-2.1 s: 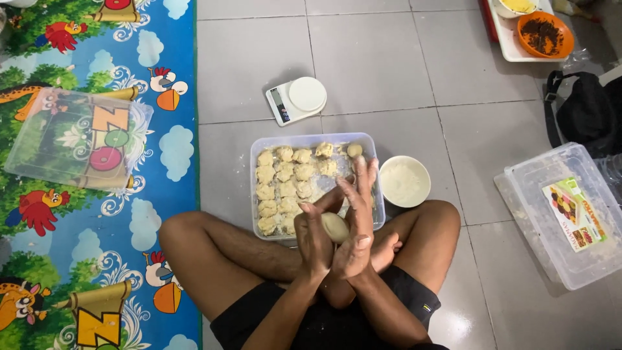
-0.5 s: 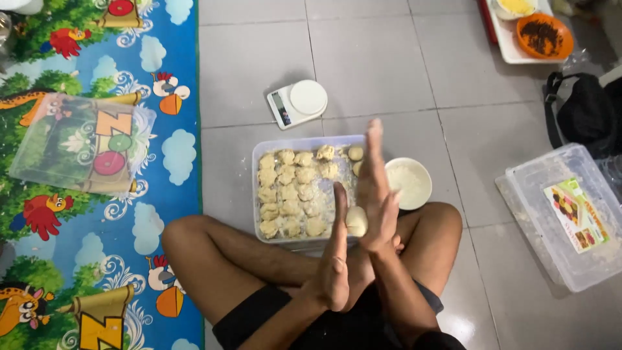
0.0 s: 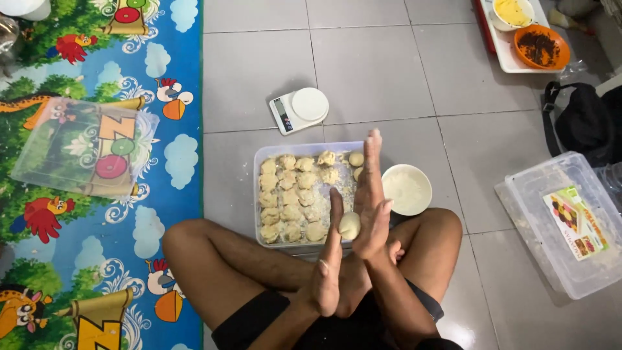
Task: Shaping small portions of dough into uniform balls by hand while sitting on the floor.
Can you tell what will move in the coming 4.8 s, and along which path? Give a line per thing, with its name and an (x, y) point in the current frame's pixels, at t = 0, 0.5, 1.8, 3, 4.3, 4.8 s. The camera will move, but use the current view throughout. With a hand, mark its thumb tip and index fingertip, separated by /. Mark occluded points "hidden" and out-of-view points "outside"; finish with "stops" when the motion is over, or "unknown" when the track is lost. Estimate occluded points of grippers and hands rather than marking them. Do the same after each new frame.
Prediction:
smooth dough ball: (349, 226) (344, 218) (328, 232) (294, 246) (341, 242) (300, 242)
left hand: (315, 259)/(328, 195) (314, 243)/(328, 194) (292, 226)/(320, 178) (247, 209)/(267, 149) (324, 223)/(353, 235) (269, 211)/(286, 167)
right hand: (376, 223)/(353, 158) (363, 189)/(345, 144) (351, 223)/(321, 165) (302, 301)/(303, 224) (367, 237)/(349, 175) (318, 267)/(302, 206)

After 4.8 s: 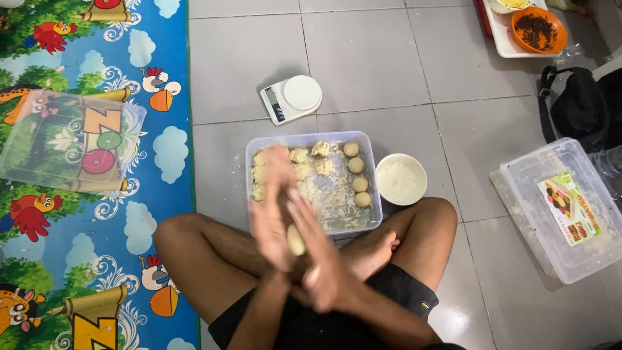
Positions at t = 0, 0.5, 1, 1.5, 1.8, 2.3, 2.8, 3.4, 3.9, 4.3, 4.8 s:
smooth dough ball: (295, 239) (335, 224) (342, 219) (337, 217) (332, 219) (324, 221) (294, 236) (286, 240) (323, 234) (315, 235) (305, 236)
left hand: (263, 207)/(279, 162) (305, 238)/(319, 185) (309, 240)/(329, 181) (310, 235)/(330, 186) (291, 203)/(299, 174) (301, 194)/(327, 183) (250, 197)/(269, 147) (239, 191)/(265, 142) (283, 200)/(320, 177) (313, 220)/(313, 222) (248, 196)/(288, 184)
right hand: (314, 264)/(297, 202) (370, 203)/(346, 140) (373, 197)/(353, 137) (360, 192)/(349, 144) (314, 241)/(309, 188) (350, 225)/(330, 162) (318, 275)/(302, 211) (309, 287)/(305, 220) (320, 248)/(316, 201) (307, 279)/(296, 201) (284, 250)/(282, 211)

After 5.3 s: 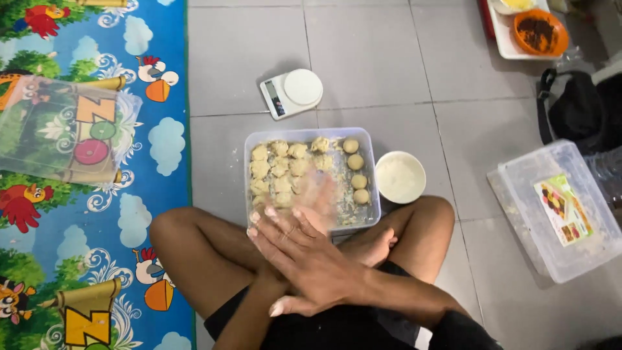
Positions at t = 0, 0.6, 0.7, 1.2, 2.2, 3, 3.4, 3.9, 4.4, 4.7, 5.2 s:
smooth dough ball: (300, 240) (292, 247) (290, 248) hidden hidden hidden (317, 227) (308, 232) (300, 237) hidden hidden
left hand: (255, 182)/(305, 160) (264, 207)/(305, 183) (252, 200)/(299, 176) (275, 255)/(292, 183) (263, 218)/(299, 179) (271, 188)/(325, 170) (264, 196)/(317, 186) (292, 199)/(327, 189) (265, 197)/(297, 174) (265, 200)/(303, 188) (262, 198)/(308, 180)
right hand: (275, 304)/(257, 225) (275, 303)/(255, 232) (285, 275)/(268, 210) (291, 255)/(281, 179) (296, 273)/(289, 187) (293, 276)/(277, 212) (287, 262)/(289, 199) (282, 275)/(273, 222) (285, 260)/(284, 200) (286, 270)/(275, 214) (272, 301)/(264, 231)

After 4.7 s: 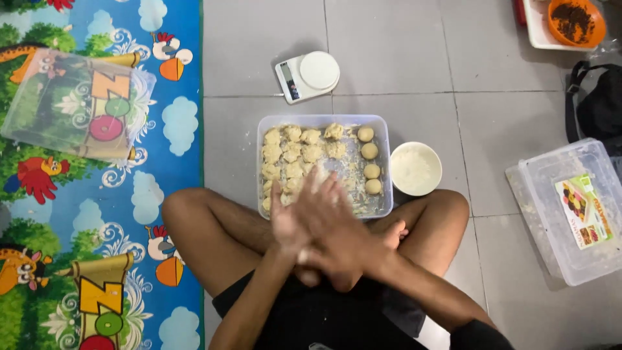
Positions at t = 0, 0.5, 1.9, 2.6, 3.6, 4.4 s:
left hand: (279, 182)/(318, 171) (276, 179)/(323, 163) (302, 198)/(365, 183) (294, 192)/(330, 165) (295, 193)/(353, 179) (279, 185)/(324, 167)
right hand: (299, 253)/(289, 196) (284, 282)/(277, 213) (282, 288)/(268, 226) (297, 284)/(280, 218) (287, 302)/(269, 232) (301, 279)/(292, 210)

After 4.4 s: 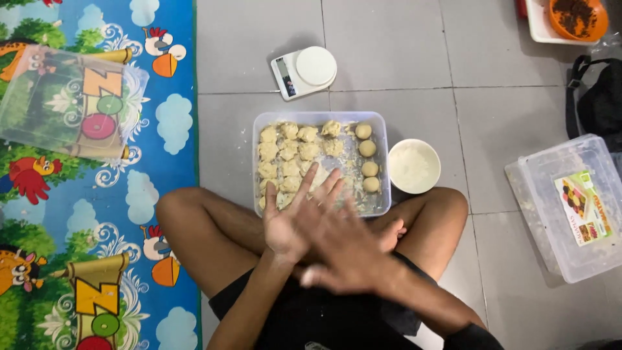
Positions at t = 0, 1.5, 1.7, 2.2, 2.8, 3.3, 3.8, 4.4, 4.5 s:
left hand: (275, 184)/(321, 165) (300, 178)/(318, 184) (302, 181)/(320, 189) (301, 182)/(323, 186) (305, 182)/(322, 193) (310, 182)/(324, 190) (312, 182)/(322, 194) (314, 186)/(326, 193) (314, 187)/(327, 194)
right hand: (298, 281)/(289, 210) (301, 233)/(302, 204) (304, 231)/(299, 208) (302, 231)/(301, 204) (308, 233)/(299, 207) (302, 230)/(310, 210) (313, 234)/(302, 204) (306, 229)/(305, 204) (305, 232)/(303, 206)

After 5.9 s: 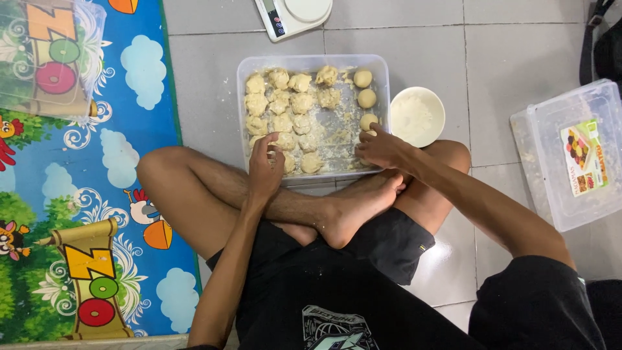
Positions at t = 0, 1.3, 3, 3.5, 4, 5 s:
rough dough portion: (329, 98) (374, 130) (357, 129) (359, 126) (356, 98) (355, 100)
left hand: (278, 151)/(277, 134) (348, 203)/(329, 216) unknown
right hand: (374, 158)/(364, 155) (356, 117)/(353, 116) (331, 139)/(333, 138) (338, 131)/(336, 144) (337, 122)/(338, 99) (323, 114)/(324, 126)

